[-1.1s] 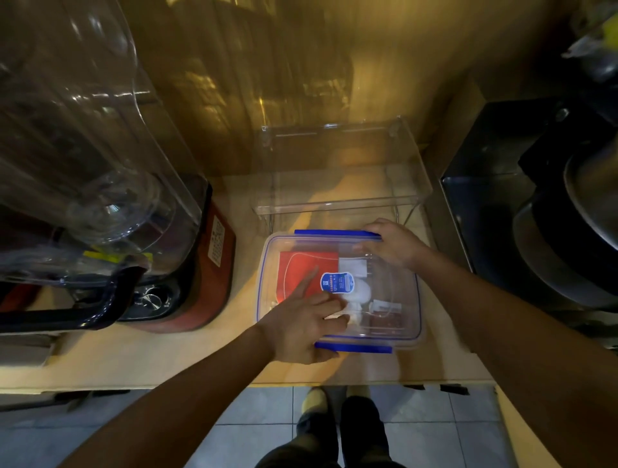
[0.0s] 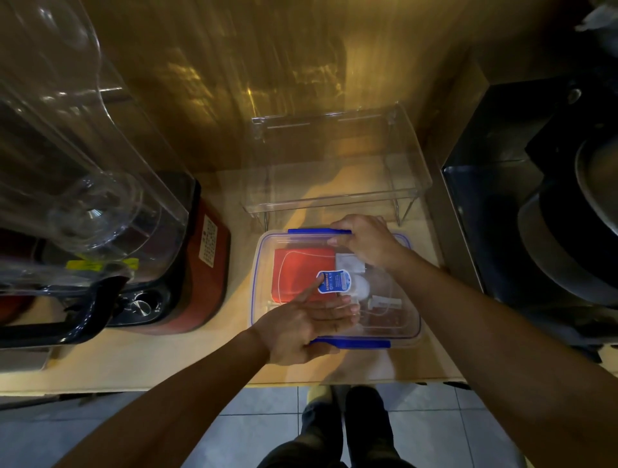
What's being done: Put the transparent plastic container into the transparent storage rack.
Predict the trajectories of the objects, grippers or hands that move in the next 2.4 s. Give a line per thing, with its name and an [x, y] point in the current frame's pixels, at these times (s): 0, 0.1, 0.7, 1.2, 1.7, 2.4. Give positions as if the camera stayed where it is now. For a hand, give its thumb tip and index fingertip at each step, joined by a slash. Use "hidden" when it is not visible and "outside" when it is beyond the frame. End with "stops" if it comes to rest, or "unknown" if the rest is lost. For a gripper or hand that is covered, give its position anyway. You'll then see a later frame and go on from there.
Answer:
clear plastic container with blue latches: [335, 289] [335, 288] [336, 287] [337, 288] [353, 224] [325, 117]
left hand: [339, 342]/[357, 313] [338, 343]/[356, 313] [288, 284]/[256, 258] [271, 276]/[269, 283] [235, 217]/[260, 229] [250, 113]/[243, 106]
right hand: [327, 233]/[325, 224] [327, 233]/[325, 222] [397, 263]/[399, 258] [400, 259]/[399, 259] [453, 166]/[442, 175] [382, 85]/[394, 84]

